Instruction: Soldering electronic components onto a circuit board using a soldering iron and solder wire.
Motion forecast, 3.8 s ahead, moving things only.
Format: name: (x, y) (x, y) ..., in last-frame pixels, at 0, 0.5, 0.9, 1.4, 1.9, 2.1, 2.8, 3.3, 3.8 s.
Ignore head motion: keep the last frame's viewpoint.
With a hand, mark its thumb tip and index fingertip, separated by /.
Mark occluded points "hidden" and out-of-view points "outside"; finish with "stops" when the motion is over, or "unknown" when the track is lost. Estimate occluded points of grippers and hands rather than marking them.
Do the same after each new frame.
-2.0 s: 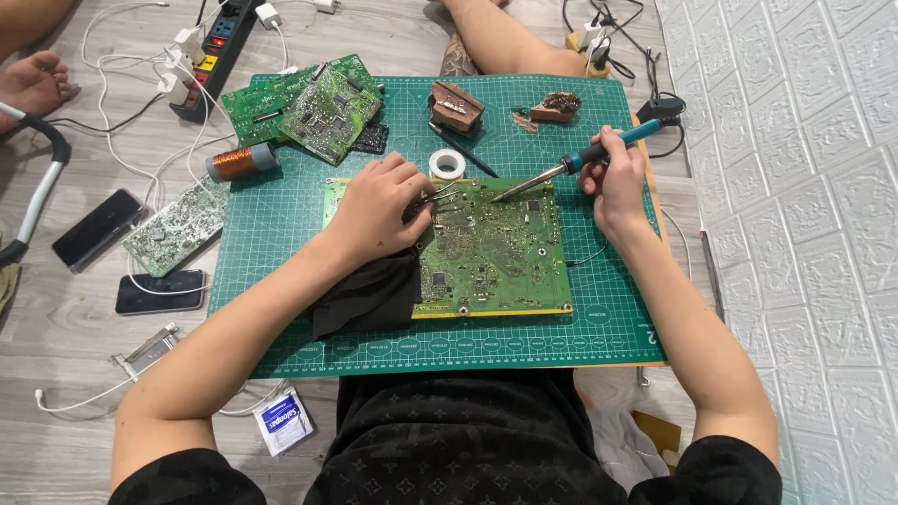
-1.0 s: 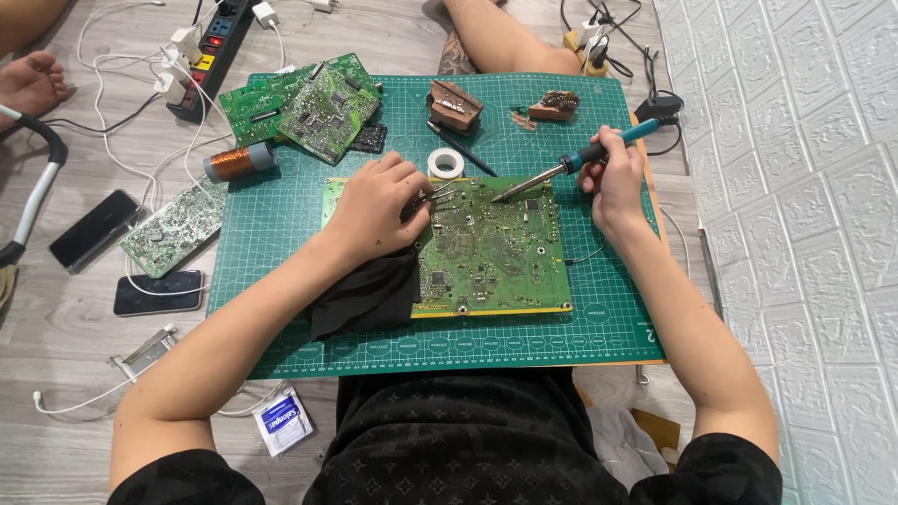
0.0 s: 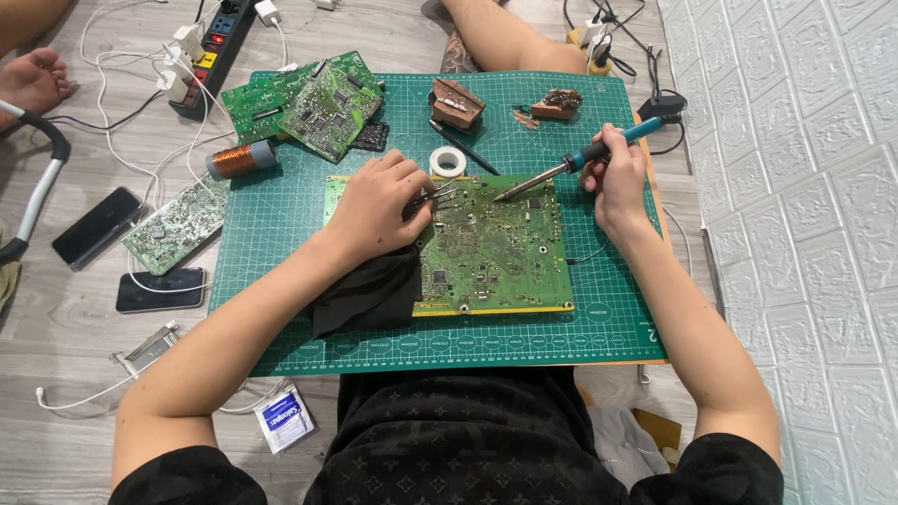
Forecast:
soldering iron with teal handle: (581, 159) (581, 160) (581, 157) (581, 157) (580, 156) (581, 156) (582, 155) (584, 154) (653, 194)
metal tweezers: (432, 195) (433, 196) (433, 195) (431, 195) (430, 193) (431, 194) (431, 194) (434, 192) (478, 204)
left hand: (431, 200)/(428, 193) (430, 200)/(429, 192) (431, 200)/(429, 191) (429, 199)/(429, 190) (429, 199)/(427, 190) (429, 199)/(427, 189) (429, 198)/(429, 189) (431, 197)/(431, 188) (477, 216)/(475, 197)
right hand: (611, 124)/(596, 142) (611, 123)/(596, 142) (613, 122)/(598, 141) (611, 121)/(597, 140) (611, 121)/(596, 141) (612, 121)/(597, 140) (612, 121)/(597, 139) (613, 119)/(600, 138) (694, 167)/(683, 176)

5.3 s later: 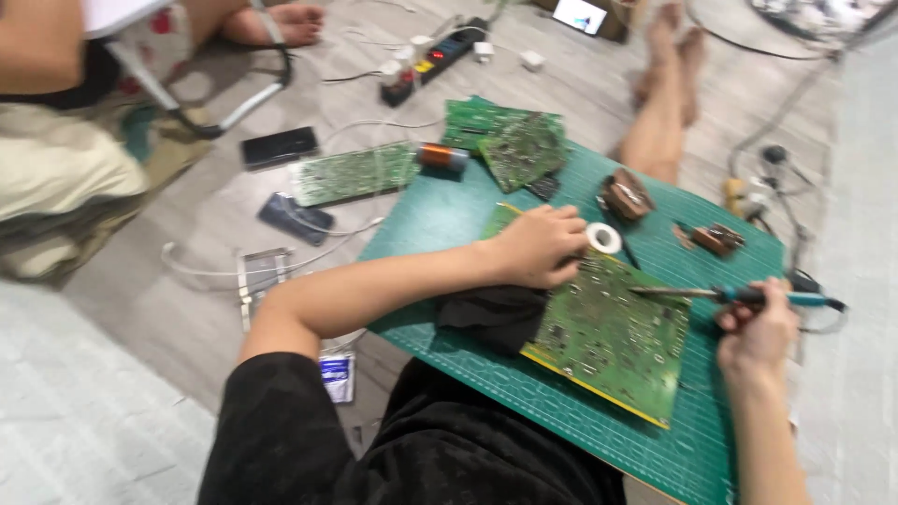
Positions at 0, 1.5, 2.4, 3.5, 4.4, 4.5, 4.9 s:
soldering iron with teal handle: (731, 295) (705, 278) (711, 277) stops
right hand: (777, 280)/(758, 290) (751, 260)/(727, 270) (756, 259)/(731, 267) stops

